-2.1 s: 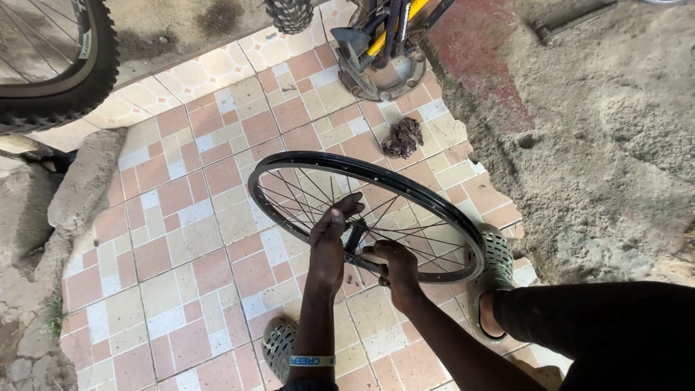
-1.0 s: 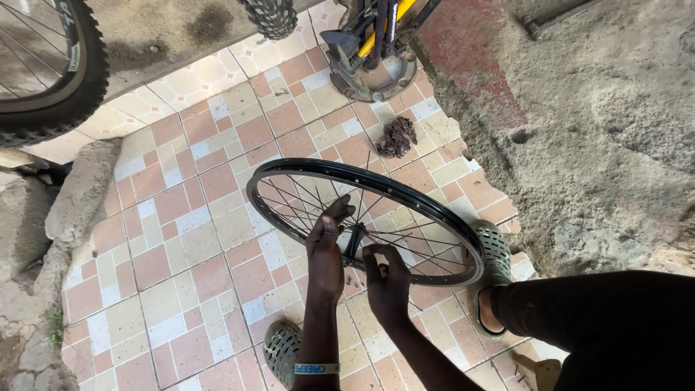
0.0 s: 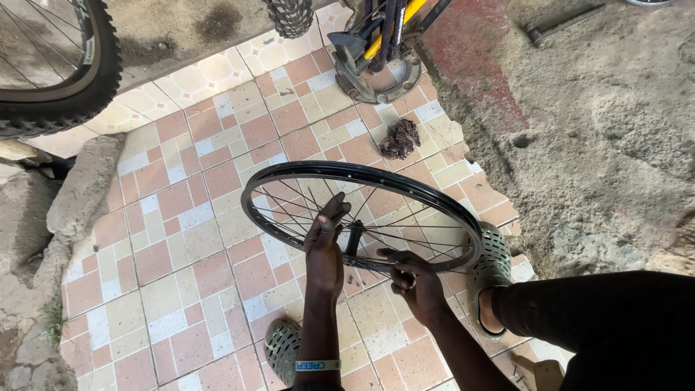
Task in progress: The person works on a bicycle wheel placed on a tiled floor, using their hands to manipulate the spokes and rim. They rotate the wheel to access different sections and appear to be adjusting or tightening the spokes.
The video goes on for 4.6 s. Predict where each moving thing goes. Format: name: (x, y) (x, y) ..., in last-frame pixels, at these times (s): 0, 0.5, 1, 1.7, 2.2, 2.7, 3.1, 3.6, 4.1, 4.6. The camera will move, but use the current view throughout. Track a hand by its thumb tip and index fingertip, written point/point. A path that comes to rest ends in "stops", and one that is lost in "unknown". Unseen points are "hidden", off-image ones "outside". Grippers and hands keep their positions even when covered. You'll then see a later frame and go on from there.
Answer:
black tireless spoked bicycle wheel: (361, 220) (358, 221) (360, 221) (358, 223) (361, 221) (343, 214) (339, 216) (353, 219) (359, 225) (370, 234)
left hand: (323, 216)/(339, 198) (318, 218)/(335, 200) (318, 219)/(336, 200) (310, 220)/(330, 199) (321, 216)/(337, 194) (309, 216)/(323, 192) (303, 219)/(316, 193) (313, 217)/(331, 193) (347, 210)/(362, 191) (372, 222)/(387, 205)
right hand: (395, 267)/(386, 258) (458, 265)/(452, 269) (447, 274)/(454, 275) (450, 265)/(458, 279) (376, 261)/(371, 256) (406, 242)/(411, 237) (416, 253)/(412, 251) (371, 253)/(364, 245) (346, 193)/(344, 191) (372, 210)/(361, 185)

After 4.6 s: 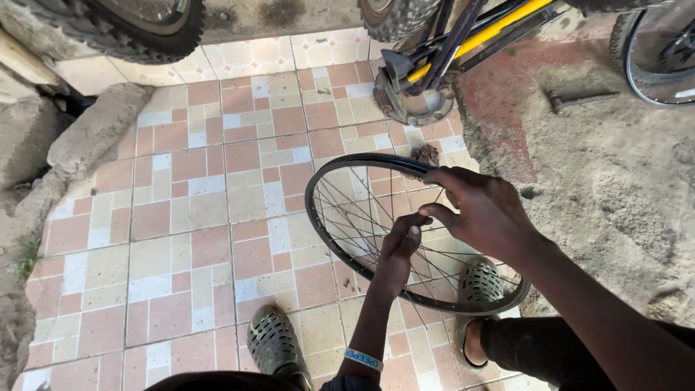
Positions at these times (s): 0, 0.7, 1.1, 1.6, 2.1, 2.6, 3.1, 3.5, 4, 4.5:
black tireless spoked bicycle wheel: (415, 236) (425, 251) (427, 257) (430, 255) (431, 251) (429, 247) stops
left hand: (415, 225)/(428, 214) (425, 232)/(441, 221) (392, 229)/(410, 221) (379, 229)/(389, 224) (348, 236)/(356, 235) (379, 226)/(385, 229) (370, 222)/(375, 225) (372, 222)/(376, 227) (446, 315)/(453, 308) (451, 305)/(454, 302)
right hand: (429, 212)/(426, 187) (458, 190)/(476, 168) (437, 196)/(458, 213) (449, 202)/(475, 219) (463, 193)/(488, 209) (462, 191)/(483, 204) (466, 200)/(484, 211) (462, 204)/(484, 202) (459, 195)/(478, 193) (457, 200)/(472, 192)

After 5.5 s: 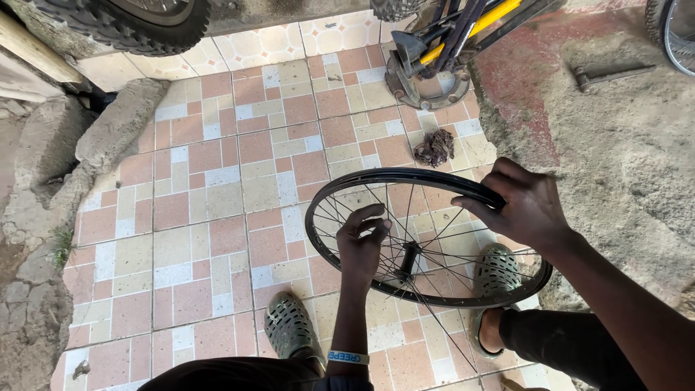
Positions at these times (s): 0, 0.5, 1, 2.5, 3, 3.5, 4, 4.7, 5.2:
black tireless spoked bicycle wheel: (426, 241) (421, 248) (418, 251) (420, 253) (411, 261) (421, 278) (429, 278) stops
left hand: (388, 223)/(382, 210) (376, 197)/(382, 196) (367, 203)/(380, 203) (373, 207)/(373, 201) (372, 207)/(376, 201) (399, 216)/(404, 217) (416, 226)/(419, 226) (440, 226)/(442, 224) (439, 226)/(444, 215)
right hand: (453, 202)/(487, 195) (449, 210)/(479, 208) (442, 214)/(473, 211) (446, 218)/(476, 217) (445, 252)/(470, 255) (423, 213)/(405, 211) (441, 218)/(427, 212) (456, 211)/(446, 210) (454, 214)/(445, 213)

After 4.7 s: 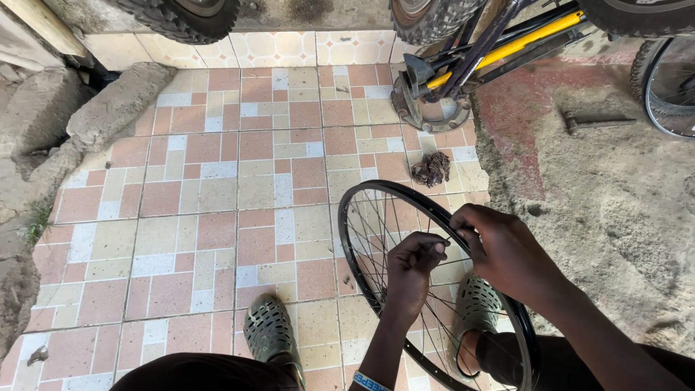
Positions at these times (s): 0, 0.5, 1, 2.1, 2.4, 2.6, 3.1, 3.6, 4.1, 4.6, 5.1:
left hand: (445, 243)/(447, 241) (444, 243)/(449, 233) (445, 245)/(448, 237) (441, 256)/(445, 245) (440, 256)/(444, 248) (443, 255)/(444, 250) (446, 259)/(441, 262) (445, 254)/(442, 258) (440, 254)/(436, 259) (450, 256)/(445, 260) (451, 252)/(448, 254)
right hand: (462, 230)/(453, 228) (461, 233)/(452, 231) (463, 233)/(454, 237) (455, 244)/(451, 242) (460, 253)/(453, 251) (460, 255)/(454, 258) (465, 253)/(456, 253) (460, 248)/(452, 246) (465, 251)/(448, 249) (472, 255)/(464, 256) (466, 247)/(459, 252)

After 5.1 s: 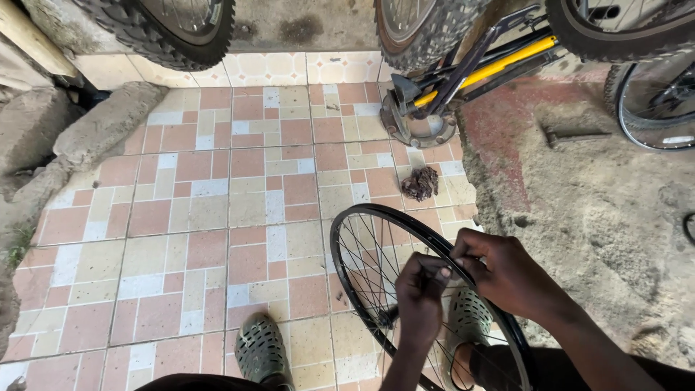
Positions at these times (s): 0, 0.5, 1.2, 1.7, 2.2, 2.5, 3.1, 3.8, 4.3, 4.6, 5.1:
left hand: (450, 268)/(447, 270) (441, 268)/(446, 266) (450, 265)/(443, 265) (440, 263)/(443, 275) (446, 270)/(446, 275) (447, 266)/(444, 270) (445, 266)/(438, 267) (457, 277)/(446, 286) (455, 275)/(452, 277) (450, 274)/(451, 282) (445, 276)/(443, 275)
right hand: (464, 263)/(457, 268) (463, 260)/(454, 264) (463, 263)/(457, 267) (455, 269)/(453, 272) (462, 266)/(457, 273) (462, 268)/(458, 268) (446, 260)/(451, 268) (462, 271)/(458, 274) (460, 271)/(460, 276) (460, 273)/(462, 290) (452, 270)/(452, 288)

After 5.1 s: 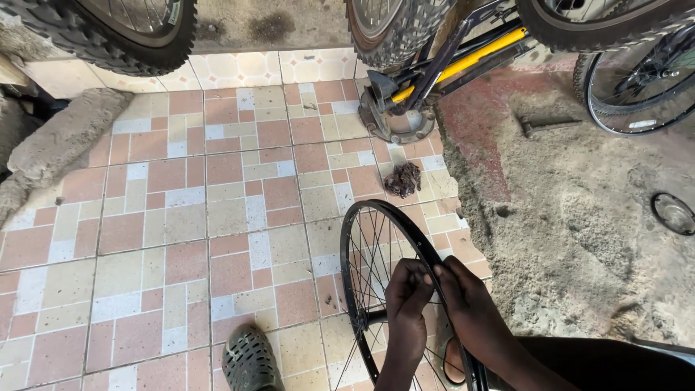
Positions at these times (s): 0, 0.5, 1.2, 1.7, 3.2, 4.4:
left hand: (431, 278)/(429, 277) (434, 273)/(433, 277) (435, 272)/(437, 287) (430, 273)/(424, 277) (438, 272)/(443, 289) (411, 271)/(406, 263)
right hand: (438, 271)/(439, 290) (442, 269)/(445, 294) (444, 270)/(449, 295) (440, 269)/(441, 290) (450, 270)/(430, 280) (426, 256)/(426, 279)

